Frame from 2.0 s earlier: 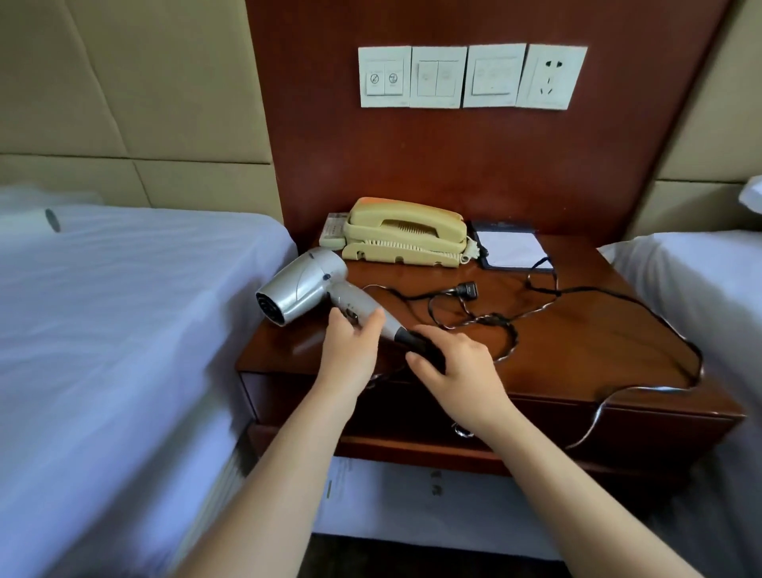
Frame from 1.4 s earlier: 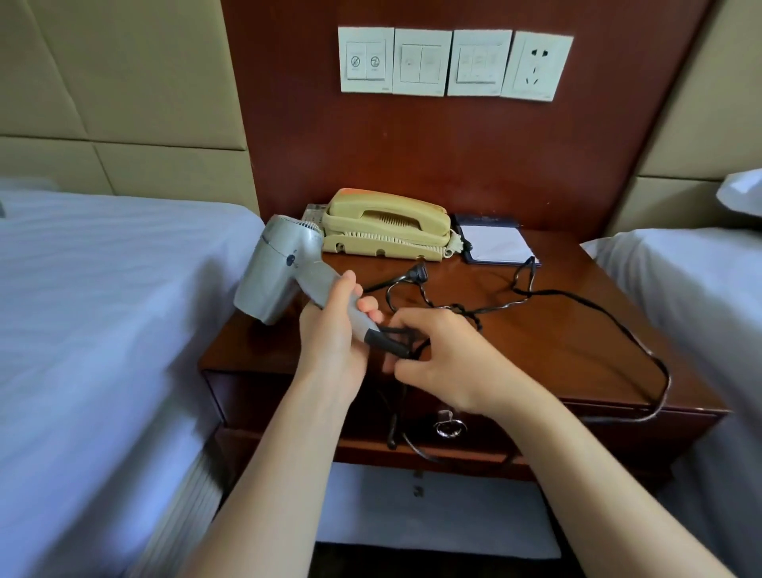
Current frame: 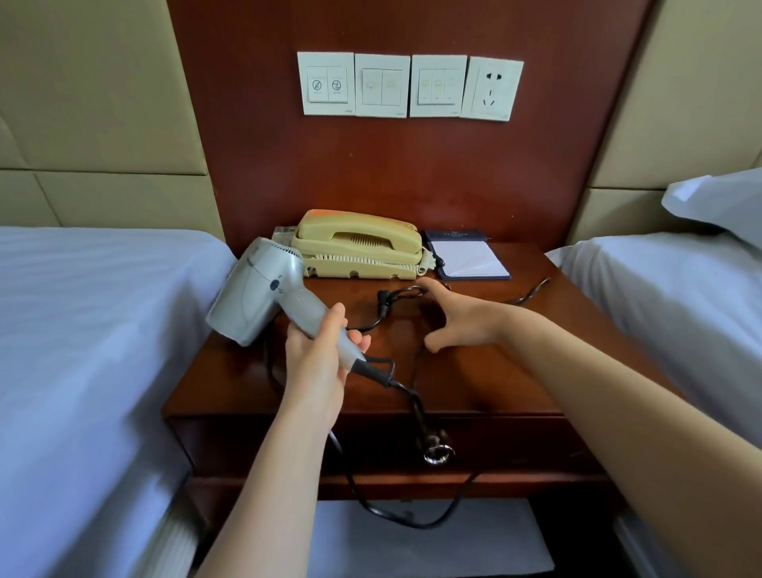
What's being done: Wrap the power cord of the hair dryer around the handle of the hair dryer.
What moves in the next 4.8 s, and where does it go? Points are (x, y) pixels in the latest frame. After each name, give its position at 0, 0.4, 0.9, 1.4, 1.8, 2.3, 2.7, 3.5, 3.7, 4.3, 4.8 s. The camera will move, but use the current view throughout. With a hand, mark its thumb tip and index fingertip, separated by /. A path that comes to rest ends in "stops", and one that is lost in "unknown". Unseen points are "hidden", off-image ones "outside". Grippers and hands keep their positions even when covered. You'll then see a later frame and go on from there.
silver hair dryer: (283, 296) (256, 298) (257, 305) (276, 289) (291, 270) (300, 283) (269, 299) (252, 302) (212, 282) (159, 255) (205, 227)
black power cord: (423, 340) (433, 320) (491, 313) (481, 297) (458, 250) (459, 310) (496, 324) (496, 324) (457, 344) (451, 345) (439, 344)
left hand: (340, 304)/(334, 308) (329, 301)/(304, 296) (333, 305)/(306, 301) (342, 290)/(335, 290) (355, 280)/(348, 276) (373, 284)/(343, 276) (361, 299)/(311, 291) (321, 324)/(309, 311) (296, 306)/(279, 291) (246, 298)/(228, 287) (258, 324)/(239, 288)
right hand: (423, 347)/(413, 278) (451, 315)/(433, 284) (567, 379)/(596, 399) (579, 240)/(579, 256) (537, 141)/(529, 145) (475, 262)/(471, 239) (431, 393)/(457, 345) (378, 339)/(352, 335) (325, 347)/(299, 351) (348, 381)/(383, 412) (392, 369)/(447, 382)

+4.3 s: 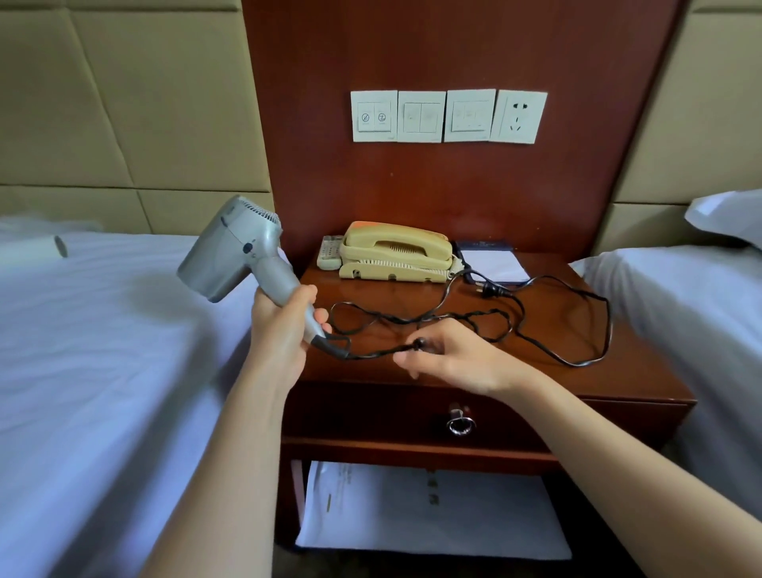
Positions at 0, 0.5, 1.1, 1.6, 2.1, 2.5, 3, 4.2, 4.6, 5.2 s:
silver hair dryer: (255, 255) (291, 235) (332, 301) (418, 335) (530, 366) (467, 272) (392, 243) (353, 241) (387, 255) (395, 250)
black power cord: (470, 317) (462, 320) (462, 329) (475, 294) (490, 317) (507, 328) (494, 353) (491, 298) (483, 310) (469, 313)
left hand: (314, 289)/(300, 280) (325, 308)/(311, 281) (310, 377)/(320, 335) (399, 349)/(385, 386) (475, 394)/(474, 418) (428, 318)/(456, 345) (391, 285)/(388, 280) (385, 293)/(351, 285) (416, 295)/(381, 297) (369, 278)/(381, 292)
right hand: (392, 352)/(418, 378) (426, 344)/(469, 357) (442, 336)/(492, 330) (459, 293)/(496, 299) (501, 304)/(523, 321) (501, 302)/(515, 337) (465, 365)/(487, 386) (486, 282)/(508, 311) (428, 300)/(445, 318) (460, 299)/(478, 311)

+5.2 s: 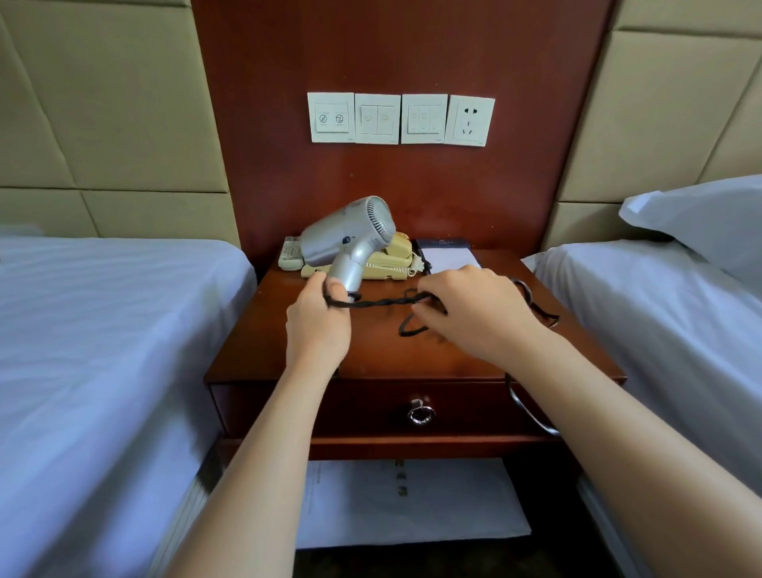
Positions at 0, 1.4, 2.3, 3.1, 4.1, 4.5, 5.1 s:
silver hair dryer: (351, 248) (411, 288) (435, 344) (415, 295) (374, 269) (364, 270) (342, 267)
black power cord: (417, 304) (458, 298) (475, 305) (447, 356) (432, 344) (430, 331) (425, 341)
left hand: (326, 276)/(340, 289) (355, 305)/(374, 311) (378, 322)/(366, 346) (365, 306)/(379, 328) (335, 285)/(347, 298) (330, 288)/(343, 299) (306, 292)/(316, 303)
right hand: (412, 292)/(429, 303) (460, 285)/(490, 296) (504, 304)/(500, 311) (469, 363)/(417, 329) (419, 358)/(425, 382) (428, 339)/(438, 338) (432, 329)/(437, 353)

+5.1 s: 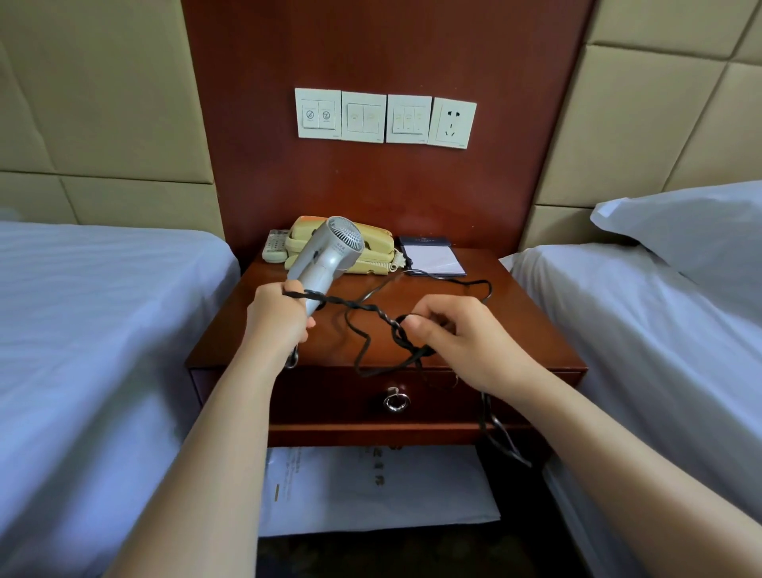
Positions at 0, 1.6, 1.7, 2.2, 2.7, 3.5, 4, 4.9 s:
silver hair dryer: (324, 259) (335, 205) (322, 196) (361, 208) (315, 228) (411, 355) (430, 361) (349, 244)
black power cord: (399, 328) (432, 304) (430, 304) (429, 304) (407, 320) (463, 427) (445, 288) (418, 332)
left hand: (288, 281)/(298, 292) (289, 247)/(316, 277) (285, 243)/(311, 275) (330, 263)/(356, 286) (284, 252)/(307, 272) (410, 327)/(389, 339) (370, 317)/(353, 348) (299, 276)/(320, 307)
right hand: (405, 317)/(410, 339) (520, 314)/(535, 326) (510, 321)/(527, 332) (488, 304)/(457, 289) (434, 306)/(446, 317) (383, 292)/(397, 309) (431, 290)/(476, 300) (415, 341)/(439, 354)

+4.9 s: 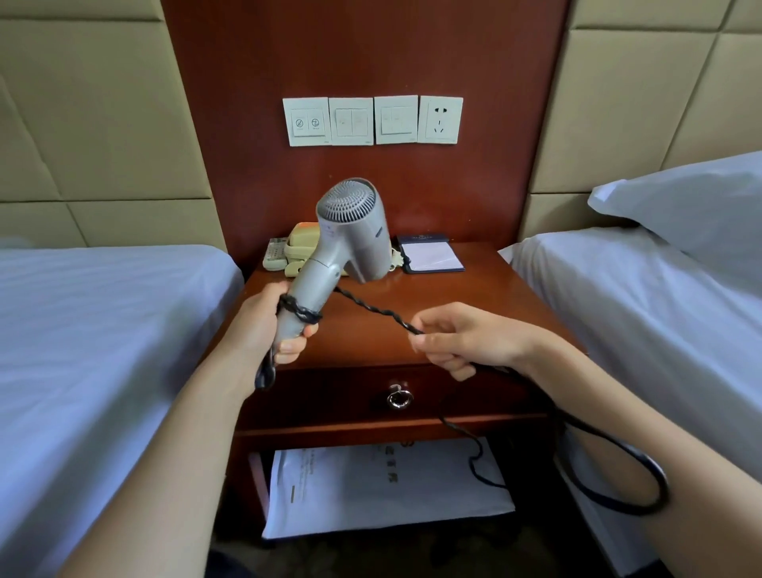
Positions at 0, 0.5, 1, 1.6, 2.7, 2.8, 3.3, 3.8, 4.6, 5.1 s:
silver hair dryer: (339, 248) (303, 244) (409, 343) (416, 379) (391, 359) (414, 359) (350, 245) (377, 281) (379, 353) (392, 320)
black power cord: (411, 329) (370, 343) (372, 312) (378, 353) (423, 285) (422, 284) (383, 316) (370, 314) (371, 326) (394, 343)
left hand: (293, 282)/(316, 311) (268, 273)/(287, 293) (351, 313)/(363, 344) (410, 358)/(372, 379) (333, 340)/(328, 363) (349, 343)/(348, 365) (293, 276)/(314, 316) (325, 295)/(334, 320) (365, 327)/(351, 333) (379, 344)/(367, 357)
right hand: (409, 338)/(431, 349) (372, 348)/(356, 354) (367, 276)/(371, 279) (349, 313)/(359, 321) (442, 274)/(461, 299) (448, 269)/(465, 295) (408, 336)/(412, 355) (362, 301)/(376, 301) (348, 338)/(363, 342) (392, 348)/(411, 365)

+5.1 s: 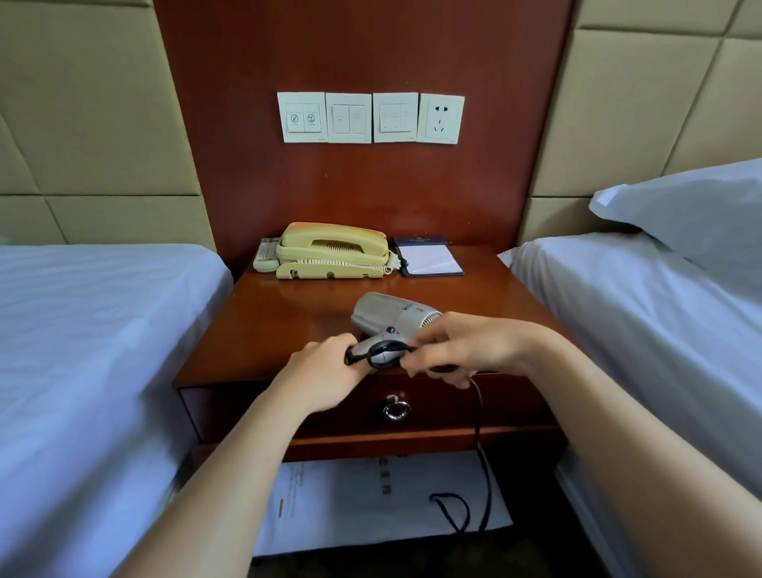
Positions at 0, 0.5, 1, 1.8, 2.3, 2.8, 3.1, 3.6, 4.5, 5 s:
silver hair dryer: (391, 327) (384, 319) (357, 332) (393, 373) (379, 308) (366, 269) (409, 263) (410, 262) (332, 251) (373, 284)
black power cord: (393, 353) (420, 301) (404, 308) (424, 315) (447, 316) (387, 339) (402, 343) (391, 337) (375, 354) (362, 336)
left hand: (376, 353)/(363, 366) (369, 325)/(355, 332) (323, 332)/(309, 359) (347, 364)/(331, 392) (337, 308)/(351, 308) (325, 296)/(338, 312) (370, 302)/(397, 323) (373, 310)/(406, 330) (329, 282)/(334, 300) (353, 314)/(334, 320)
right hand: (391, 358)/(412, 377) (426, 296)/(448, 294) (447, 292)/(468, 312) (544, 280)/(572, 317) (499, 328)/(522, 355) (481, 339)/(495, 350) (443, 309)/(414, 309) (403, 351)/(401, 364) (396, 407)/(405, 431) (414, 306)/(435, 326)

